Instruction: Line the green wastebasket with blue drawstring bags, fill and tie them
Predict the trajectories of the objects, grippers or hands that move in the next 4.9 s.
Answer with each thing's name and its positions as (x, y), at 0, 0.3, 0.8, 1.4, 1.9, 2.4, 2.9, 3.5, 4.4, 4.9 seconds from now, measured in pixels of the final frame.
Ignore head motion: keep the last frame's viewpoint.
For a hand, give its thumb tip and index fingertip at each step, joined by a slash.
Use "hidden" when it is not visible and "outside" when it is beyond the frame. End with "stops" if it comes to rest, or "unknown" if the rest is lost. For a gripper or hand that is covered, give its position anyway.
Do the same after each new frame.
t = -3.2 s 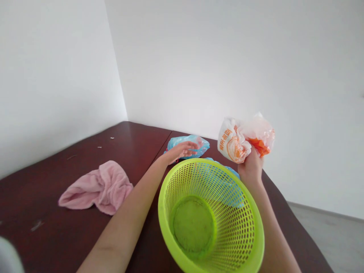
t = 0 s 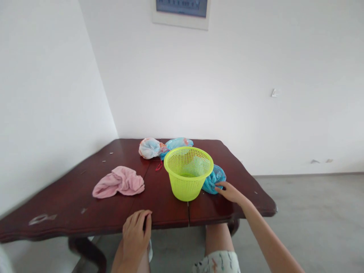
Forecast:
blue drawstring plastic bag: (214, 180) (214, 182) (221, 204) (217, 214) (263, 217) outside (254, 241) (279, 215) (251, 204) (241, 203)
left hand: (148, 217)/(152, 215) (159, 218)/(162, 218) (202, 209)/(213, 208) (192, 202)/(200, 201) (192, 208)/(197, 205) (222, 223)/(225, 231) (217, 218)/(212, 202) (243, 232)/(244, 215) (221, 185)/(225, 193) (219, 196)/(217, 188)
right hand: (216, 187)/(217, 184) (223, 182)/(226, 183) (208, 231)/(211, 241) (235, 213)/(238, 216) (269, 188)/(271, 179) (268, 236)/(256, 226) (259, 173)/(261, 172) (231, 184)/(235, 179) (249, 166)/(238, 159) unknown

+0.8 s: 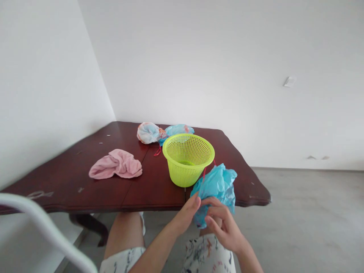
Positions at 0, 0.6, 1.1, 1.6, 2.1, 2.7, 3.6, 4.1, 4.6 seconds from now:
blue drawstring plastic bag: (216, 190) (211, 199) (255, 205) (250, 251) (243, 224) (270, 203) (245, 193) (235, 191) (243, 193)
left hand: (200, 197)/(210, 195) (190, 189)/(198, 189) (190, 195)/(195, 192) (219, 211)/(222, 219) (215, 207)/(210, 190) (237, 219)/(239, 203) (221, 175)/(224, 182) (217, 185)/(216, 177) (219, 190)/(214, 174)
right hand: (204, 217)/(207, 227) (231, 202)/(234, 204) (273, 181)/(276, 173) (266, 227)/(254, 217) (263, 166)/(264, 165) (229, 174)/(233, 169) (254, 158)/(243, 150) unknown

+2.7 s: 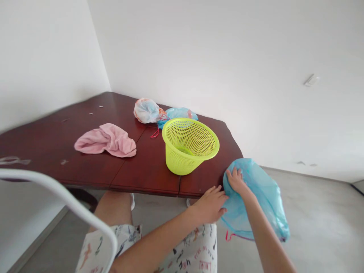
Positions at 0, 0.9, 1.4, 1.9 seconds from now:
blue drawstring plastic bag: (257, 199) (234, 182) (226, 180) (230, 180)
left hand: (229, 213)/(233, 199) (223, 170)/(223, 178) (216, 179)/(215, 170) (216, 184)/(214, 167)
right hand: (228, 169)/(232, 165) (268, 160)/(255, 148) unknown

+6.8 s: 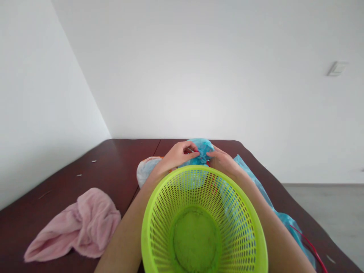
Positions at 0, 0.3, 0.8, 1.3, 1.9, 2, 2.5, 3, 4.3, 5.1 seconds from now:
blue drawstring plastic bag: (199, 152) (194, 152) (197, 152) (197, 153) (194, 151) (194, 151) (194, 154) (191, 150) (198, 154) (196, 152)
left hand: (201, 154)/(198, 152) (193, 147)/(191, 149) (194, 148)/(193, 145) (201, 154)/(196, 154) (184, 137)/(180, 141) (182, 135)/(178, 140) (192, 145)/(190, 144) (178, 131)/(173, 131) (169, 150)/(178, 141) (174, 138)/(173, 136)
right hand: (204, 150)/(199, 147) (210, 144)/(210, 148) (202, 155)/(207, 155) (201, 155)/(204, 155) (215, 143)/(219, 147) (216, 142)/(220, 147) (202, 153)/(206, 151) (216, 154)/(209, 149) (226, 141)/(230, 143) (231, 142)/(234, 147)

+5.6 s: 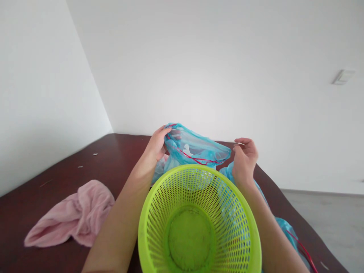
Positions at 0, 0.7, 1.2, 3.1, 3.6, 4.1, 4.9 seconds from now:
blue drawstring plastic bag: (195, 151) (190, 148) (195, 155) (198, 153) (203, 164) (200, 158) (203, 163)
translucent white bag with contents: hidden hidden hidden (185, 158) (205, 152) (219, 148) (246, 139)
left hand: (173, 129)/(174, 127) (178, 128)/(173, 118) (184, 132)/(182, 135) (187, 137)/(188, 131) (190, 177)/(189, 166) (183, 167)/(183, 162) (168, 170)/(170, 168)
right hand: (234, 147)/(237, 142) (215, 146)/(214, 155) (230, 140)/(235, 142) unknown

